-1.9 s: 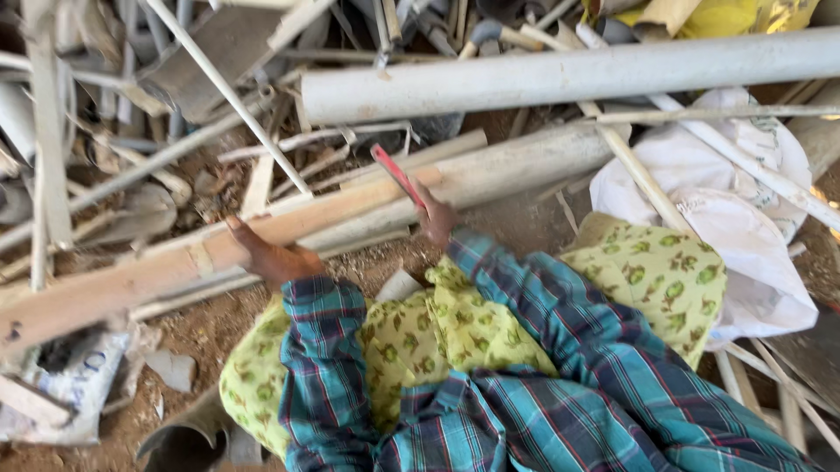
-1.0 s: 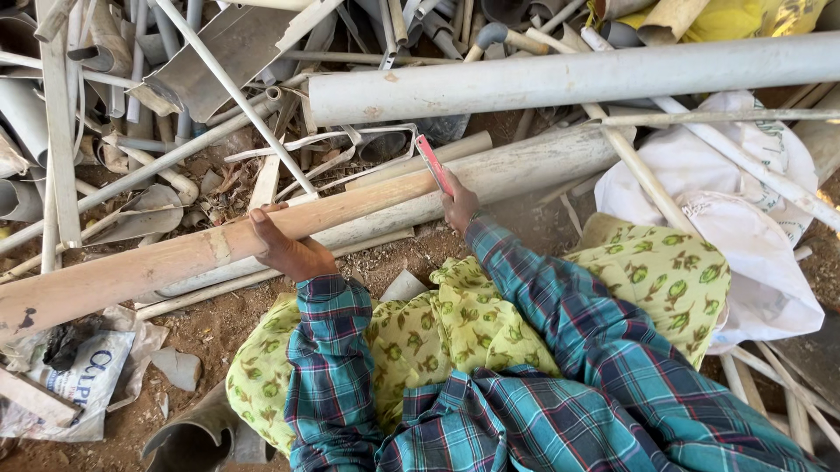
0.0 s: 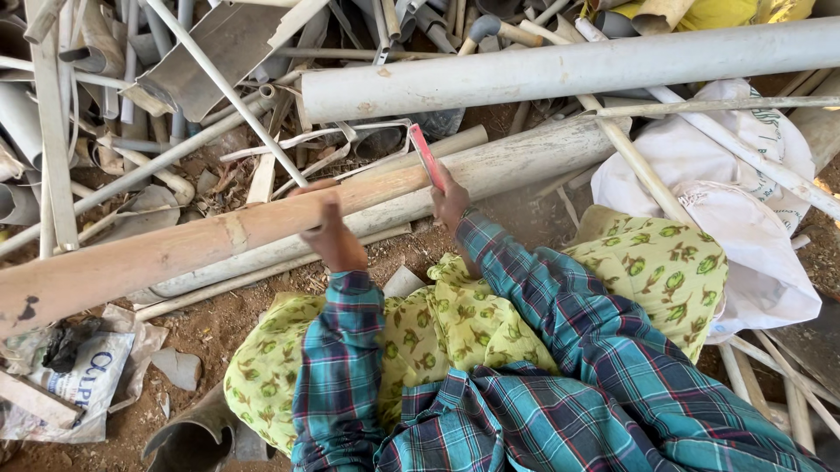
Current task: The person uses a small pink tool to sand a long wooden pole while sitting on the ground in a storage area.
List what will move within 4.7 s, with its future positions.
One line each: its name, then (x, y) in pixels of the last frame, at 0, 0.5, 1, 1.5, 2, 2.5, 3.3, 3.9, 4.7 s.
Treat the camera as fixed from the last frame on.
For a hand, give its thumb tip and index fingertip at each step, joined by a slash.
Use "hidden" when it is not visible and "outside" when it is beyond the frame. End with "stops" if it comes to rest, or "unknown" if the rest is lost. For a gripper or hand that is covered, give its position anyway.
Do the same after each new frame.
long tan pole: (234, 233) (234, 239) (231, 241) (233, 233) (225, 231) (236, 231) (216, 241) (221, 237) (239, 222)
pink flat hand tool: (429, 161) (412, 169) (432, 165) (425, 167) (426, 164) (420, 167) (434, 166) (380, 194) (452, 162)
left hand: (328, 195)/(303, 188) (337, 192)/(320, 188) (336, 194)/(325, 193) (341, 194)/(329, 190) (337, 196)/(324, 195) (343, 194)/(332, 186) (328, 195)/(306, 200) (334, 197)/(317, 193) (353, 196)/(330, 181)
right hand: (430, 189)/(437, 158) (429, 190)/(431, 163) (440, 196)/(441, 171) (433, 192)/(433, 165) (432, 193)/(434, 165) (435, 195)/(436, 165) (432, 194)/(434, 168) (416, 209)/(411, 172) (453, 187)/(444, 155)

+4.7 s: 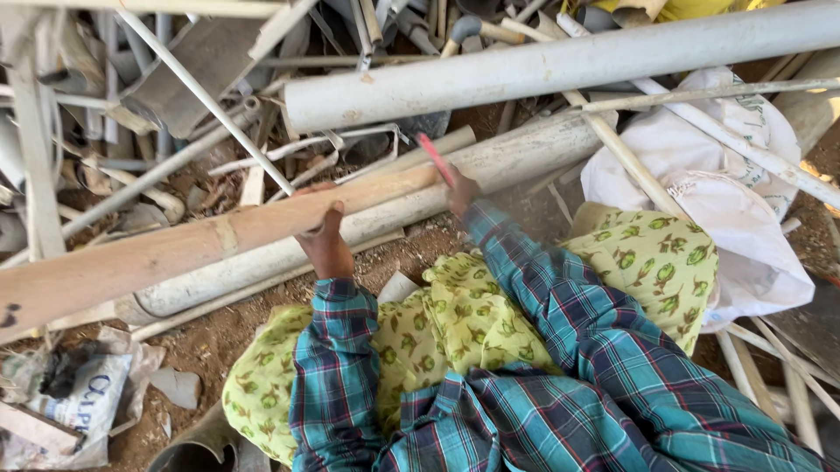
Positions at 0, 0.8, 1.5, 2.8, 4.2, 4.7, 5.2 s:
long tan pole: (224, 236) (247, 234) (220, 230) (209, 239) (197, 256) (208, 239) (205, 242)
pink flat hand tool: (438, 163) (409, 167) (431, 163) (428, 164) (432, 165) (390, 178) (373, 187)
left hand: (338, 203)/(314, 190) (356, 209)/(327, 191) (338, 199)/(313, 190) (324, 202)/(298, 199) (310, 205)/(292, 215) (333, 207)/(294, 211) (331, 202)/(280, 211)
right hand: (441, 188)/(430, 156) (422, 184)/(402, 141) (432, 186)/(429, 168) (423, 188)/(420, 161) (427, 198)/(426, 163) (412, 201)/(411, 174) (412, 201)/(406, 173)

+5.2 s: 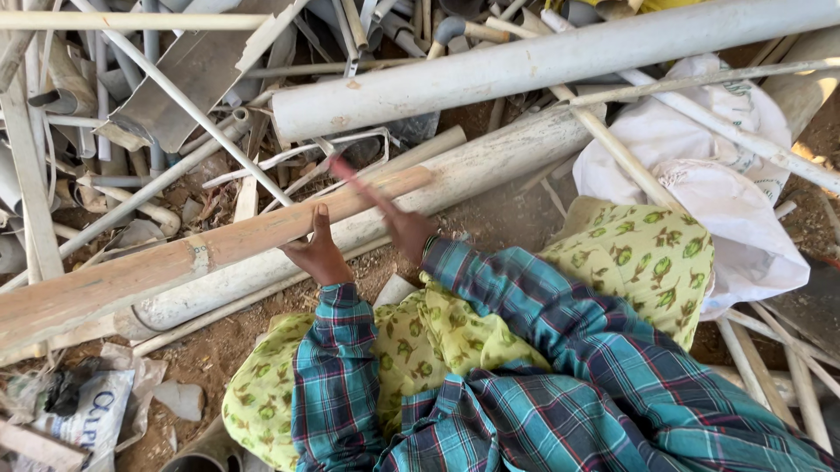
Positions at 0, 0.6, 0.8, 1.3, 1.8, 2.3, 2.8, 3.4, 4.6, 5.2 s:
long tan pole: (198, 254) (202, 251) (202, 245) (196, 246) (208, 246) (205, 251) (221, 234) (230, 238) (239, 226) (232, 240)
pink flat hand tool: (364, 190) (427, 166) (355, 193) (367, 176) (388, 172) (413, 169) (415, 172) (368, 212) (418, 185) (390, 211)
left hand: (321, 208)/(272, 220) (319, 208)/(280, 217) (321, 205)/(290, 209) (318, 206)/(294, 208) (319, 206)/(309, 211) (314, 204)/(306, 210) (311, 206)/(293, 200) (311, 203)/(290, 206) (326, 199)/(302, 198) (327, 213)/(298, 199)
right hand: (403, 203)/(395, 175) (421, 185)/(409, 148) (392, 213)/(380, 176) (402, 204)/(394, 175) (405, 203)/(406, 177) (415, 202)/(415, 177) (410, 194)/(413, 175) (396, 234)/(389, 206) (424, 215)/(412, 178) (414, 224)/(406, 188)

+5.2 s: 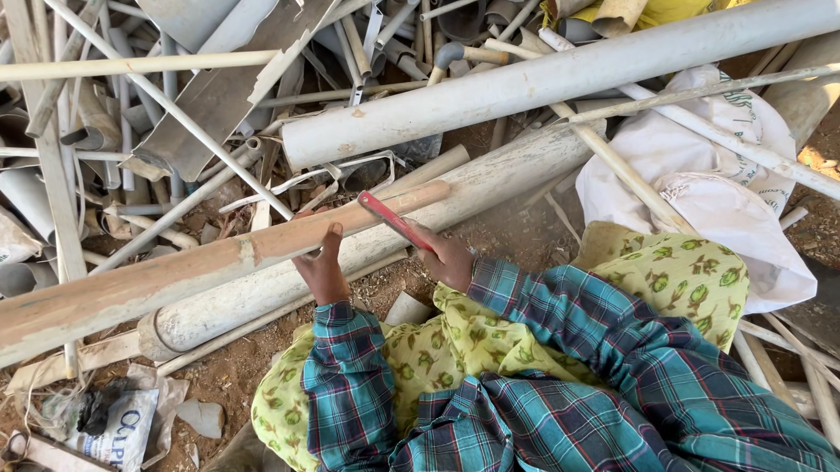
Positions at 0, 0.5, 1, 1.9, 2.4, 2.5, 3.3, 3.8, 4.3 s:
long tan pole: (245, 253) (248, 258) (257, 263) (234, 266) (229, 268) (234, 266) (260, 268) (266, 288) (277, 291)
pink flat hand tool: (396, 223) (397, 215) (415, 189) (419, 195) (440, 185) (416, 206) (426, 181) (377, 210) (405, 183)
left hand: (336, 225)/(308, 213) (343, 236)/(323, 217) (352, 240)/(328, 218) (321, 225)/(305, 237) (313, 224)/(301, 227) (318, 223)/(310, 228) (365, 234)/(341, 212) (377, 242)/(353, 218) (382, 243)/(359, 217)
right hand: (420, 235)/(411, 200) (426, 232)/(408, 199) (429, 219)/(423, 191) (437, 225)/(418, 189) (447, 224)/(443, 200) (438, 224)/(399, 187) (428, 215)/(421, 182) (416, 221)/(406, 185) (424, 212)/(415, 179)

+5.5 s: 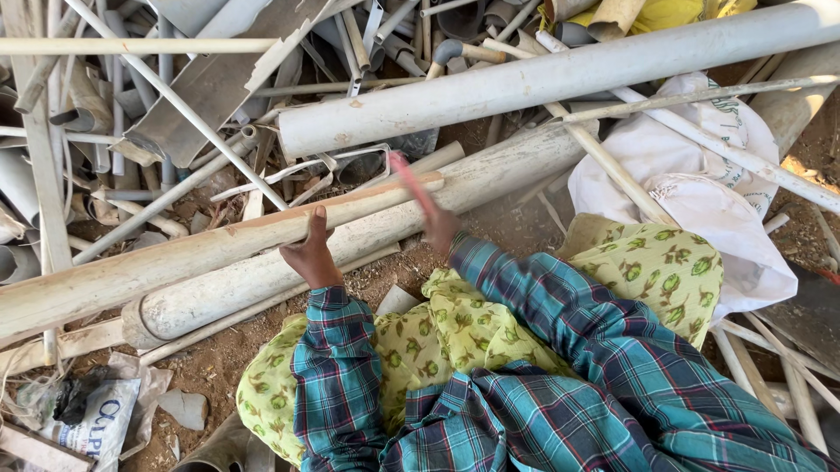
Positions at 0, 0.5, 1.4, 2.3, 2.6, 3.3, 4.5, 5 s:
long tan pole: (234, 243) (231, 246) (237, 245) (257, 249) (261, 249) (271, 250) (273, 255) (255, 244)
pink flat hand tool: (416, 189) (416, 187) (443, 181) (435, 179) (384, 195) (388, 201) (378, 212) (404, 192)
left hand: (320, 211)/(311, 217) (328, 213)/(315, 216) (324, 213)/(308, 217) (363, 230)/(342, 207) (365, 233)/(342, 208) (374, 235)/(352, 210) (375, 237)/(352, 213) (356, 220)/(331, 206)
right hand: (435, 217)/(432, 185) (424, 221)/(425, 193) (439, 191)/(433, 203) (434, 207)/(422, 180) (409, 218)/(409, 187) (422, 218)/(408, 185) (412, 227)/(406, 191) (423, 223)/(413, 190)

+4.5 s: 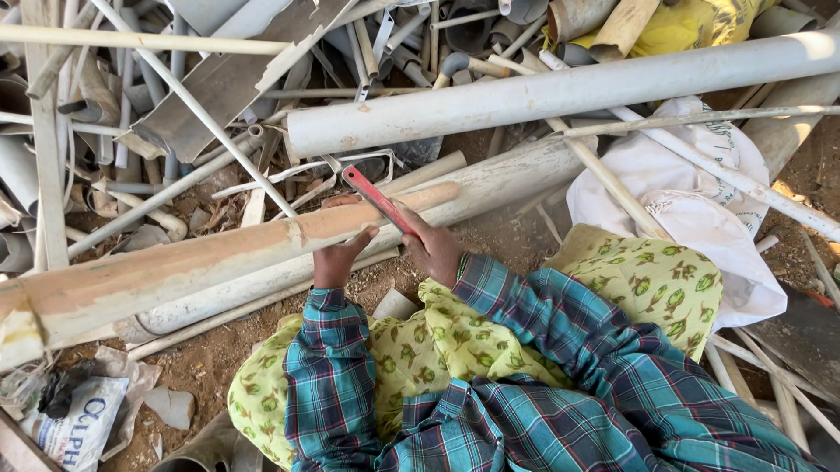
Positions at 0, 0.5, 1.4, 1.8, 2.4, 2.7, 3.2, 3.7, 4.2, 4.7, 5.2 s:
long tan pole: (273, 241) (254, 229) (274, 243) (421, 179) (295, 139) (211, 227) (199, 247) (213, 261) (217, 267) (223, 258) (229, 269)
pink flat hand tool: (381, 203) (407, 184) (468, 182) (473, 179) (484, 175) (413, 192) (393, 198) (411, 197) (406, 189) (404, 182) (412, 189)
left hand: (377, 229)/(354, 203) (358, 210)/(334, 194) (305, 218)/(304, 214) (389, 211)/(397, 214) (371, 183)/(327, 174) (290, 213)/(270, 194) (319, 232)/(292, 212) (315, 239)/(293, 219) (319, 243)/(297, 221) (328, 235)/(306, 215) (332, 246)/(311, 222)
right hand: (414, 220)/(410, 183) (425, 216)/(416, 183) (456, 190)/(466, 168) (473, 164)/(454, 158) (483, 179)/(482, 141) (426, 218)/(421, 186) (410, 225)/(404, 187) (430, 220)/(429, 184) (432, 206)/(428, 170) (422, 216)/(419, 179) (436, 209)/(431, 178)

